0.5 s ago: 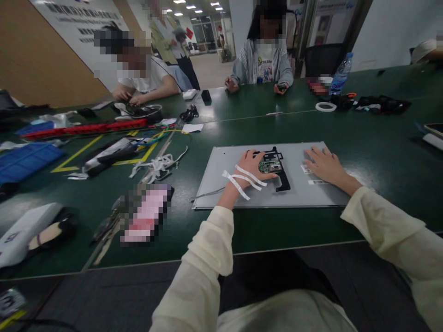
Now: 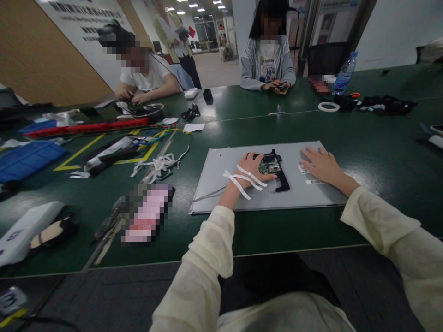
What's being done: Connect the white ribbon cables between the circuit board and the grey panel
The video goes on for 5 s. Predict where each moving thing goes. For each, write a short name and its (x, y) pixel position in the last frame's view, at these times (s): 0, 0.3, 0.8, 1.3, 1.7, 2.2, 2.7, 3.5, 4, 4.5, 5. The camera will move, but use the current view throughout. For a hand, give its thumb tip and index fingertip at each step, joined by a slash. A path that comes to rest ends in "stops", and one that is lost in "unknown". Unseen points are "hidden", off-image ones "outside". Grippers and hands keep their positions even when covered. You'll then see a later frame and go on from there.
white ribbon strip: (252, 177) (251, 177) (252, 177) (252, 176) (252, 175) (265, 165) (282, 179) (284, 179) (283, 180) stops
white ribbon strip: (246, 180) (245, 180) (246, 180) (247, 181) (248, 181) (247, 181) (254, 189) (255, 190) (255, 188) (260, 181) (276, 146)
white ribbon strip: (237, 185) (237, 185) (237, 185) (237, 187) (238, 188) (238, 188) (243, 195) (246, 196) (245, 193) (242, 193) (243, 190)
left hand: (275, 177)/(263, 156) (275, 178)/(264, 156) (275, 179)/(265, 156) (277, 170)/(267, 151) (267, 162)/(267, 151) (261, 161)/(262, 152) (274, 168)/(277, 166) (273, 182)/(276, 178) (272, 172)/(274, 169) (264, 164)/(264, 162) (258, 157)/(264, 152)
right hand: (303, 163)/(302, 151) (304, 163)/(301, 152) (302, 164)/(300, 152) (305, 157)/(299, 152) (270, 180)/(265, 171) (282, 171)/(280, 168) (291, 173)/(289, 172) (296, 176)/(295, 169) (271, 192)/(272, 187) (283, 187)/(283, 181) (289, 150)/(288, 149)

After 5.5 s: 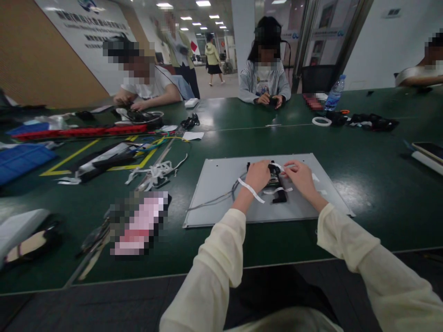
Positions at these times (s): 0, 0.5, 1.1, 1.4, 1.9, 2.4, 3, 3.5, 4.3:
white ribbon strip: (251, 190) (252, 190) (252, 189) (252, 188) (251, 188) (251, 189) (291, 164) (291, 162) (237, 179)
left hand: (266, 168)/(272, 163) (266, 170)/(271, 167) (267, 169)/(270, 167) (268, 167)/(269, 167) (268, 168)/(270, 168) (268, 168)/(270, 167) (269, 170)/(270, 167) (254, 164)/(255, 158) (230, 193)/(238, 185)
right hand: (285, 169)/(284, 167) (283, 174)/(282, 170) (283, 175)/(283, 175) (284, 177)/(284, 177) (286, 176)/(285, 177) (269, 205)/(257, 192) (293, 169)/(286, 167) (295, 166)/(289, 163) (244, 174)/(241, 171)

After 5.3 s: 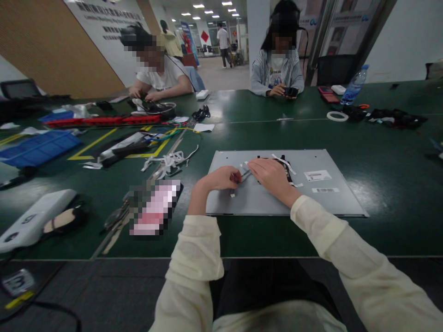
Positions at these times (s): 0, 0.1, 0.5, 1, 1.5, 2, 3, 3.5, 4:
grey metal panel: (280, 182) (280, 182) (280, 182) (280, 182) (280, 182) (280, 182) (315, 171) (354, 172) (374, 168)
circuit board in black bracket with wires: (277, 168) (277, 168) (277, 168) (277, 168) (277, 168) (277, 168) (305, 158) (340, 157) (364, 156)
white ribbon strip: (295, 185) (295, 185) (295, 185) (295, 185) (295, 185) (295, 185) (312, 171) (343, 169) hidden
white ribbon strip: (285, 163) (285, 163) (285, 163) (285, 163) (285, 163) (285, 163) (317, 153) (355, 154) (383, 157)
white ribbon strip: (242, 169) (244, 168) (242, 171) (244, 175) (245, 178) (244, 175) (277, 148) (316, 141) hidden
left hand: (234, 187)/(241, 183) (234, 186)/(239, 183) (235, 185)/(239, 184) (238, 171)/(243, 170) (243, 169)/(245, 168) (239, 164)/(244, 160) (223, 160)/(226, 156) stops
right hand: (252, 170)/(248, 167) (250, 174)/(246, 172) (246, 185)/(245, 184) (246, 187)/(246, 187) (243, 195)/(245, 194) (239, 201)/(241, 199) (262, 173)/(261, 161) (293, 155)/(296, 148) (315, 153)/(319, 143)

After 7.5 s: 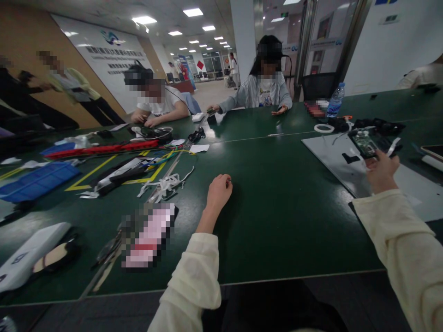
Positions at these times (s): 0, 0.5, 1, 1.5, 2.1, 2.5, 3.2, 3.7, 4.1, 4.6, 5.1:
circuit board in black bracket with wires: (367, 145) (352, 149) (333, 153) (278, 182) (266, 203) (263, 205) stops
white ribbon strip: hidden hidden hidden (299, 195) (288, 212) stops
white ribbon strip: (393, 147) (372, 146) (350, 145) (288, 165) (276, 180) (278, 187) stops
white ribbon strip: (332, 136) (320, 139) (306, 142) (248, 191) (246, 215) (248, 215) (241, 208) (247, 214) (247, 215) (242, 201) (247, 201)
left hand: (229, 183)/(232, 180) (230, 183)/(233, 181) (229, 183)/(232, 181) (226, 175)/(228, 171) (242, 186)/(243, 188) (245, 195)/(244, 197) (245, 195)/(244, 197) (245, 194)/(244, 197) (245, 195)/(244, 197) (241, 197)/(243, 197) (241, 193)/(243, 195)

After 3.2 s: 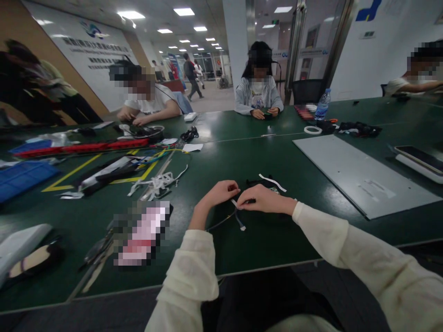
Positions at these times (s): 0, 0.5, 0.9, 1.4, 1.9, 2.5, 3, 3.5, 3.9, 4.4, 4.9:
white ribbon strip: (236, 204) (242, 210) (243, 211) (237, 197) (242, 197) (239, 205) (238, 204) (237, 203) (243, 209) (239, 203) (238, 203)
left hand: (240, 191)/(239, 193) (240, 191)/(239, 193) (240, 191)/(239, 194) (236, 193)/(238, 194) (236, 190)/(238, 192) (235, 185)/(238, 190) (225, 182)/(229, 183) (226, 178)/(229, 175) (263, 189)/(259, 170) (271, 203)/(266, 178) (272, 203)/(264, 179)
right hand: (242, 210)/(237, 210) (248, 208)/(243, 211) (248, 216)/(242, 216) (237, 199)/(234, 200) (238, 193)/(232, 193) (237, 205)/(230, 195) (236, 201)/(232, 187) (302, 165)/(308, 155) (325, 167)/(333, 165) stops

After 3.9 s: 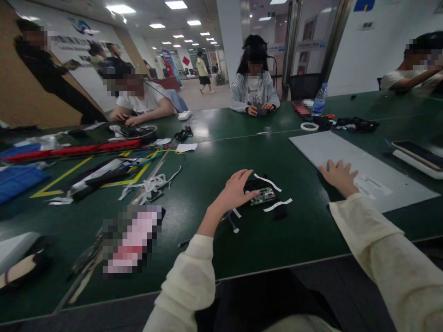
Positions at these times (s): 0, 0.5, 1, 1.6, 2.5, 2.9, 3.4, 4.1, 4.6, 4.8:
grey metal panel: (357, 168) (357, 167) (355, 167) (343, 169) (299, 180) (273, 188) (255, 197) stops
circuit board in black bracket with wires: (261, 196) (262, 190) (260, 190) (251, 182) (229, 171) (228, 170) (244, 179) (253, 186) stops
white ribbon strip: (278, 205) (278, 203) (277, 203) (273, 194) (261, 179) (262, 178) (267, 189) (271, 197) stops
white ribbon strip: (268, 182) (268, 180) (267, 180) (263, 171) (249, 157) (252, 154) (258, 167) (263, 176) stops
white ribbon strip: (236, 212) (233, 206) (232, 205) (228, 202) (224, 201) (225, 203) (227, 205) (229, 206) (230, 207) hidden
left hand: (257, 191)/(253, 171) (265, 205)/(260, 179) (266, 205)/(258, 180) (260, 196)/(253, 172) (247, 183)/(239, 159) (248, 180)/(242, 154) (255, 191)/(249, 167) (260, 198)/(255, 173) (260, 197)/(252, 169) (259, 190)/(251, 168)
right hand: (321, 166)/(330, 163) (321, 166)/(330, 162) (320, 167)/(330, 162) (311, 172)/(319, 164) (280, 202)/(278, 182) (276, 221)/(266, 197) (298, 198)/(289, 198) (290, 181)/(284, 180) (283, 176)/(277, 176) (283, 177)/(278, 176)

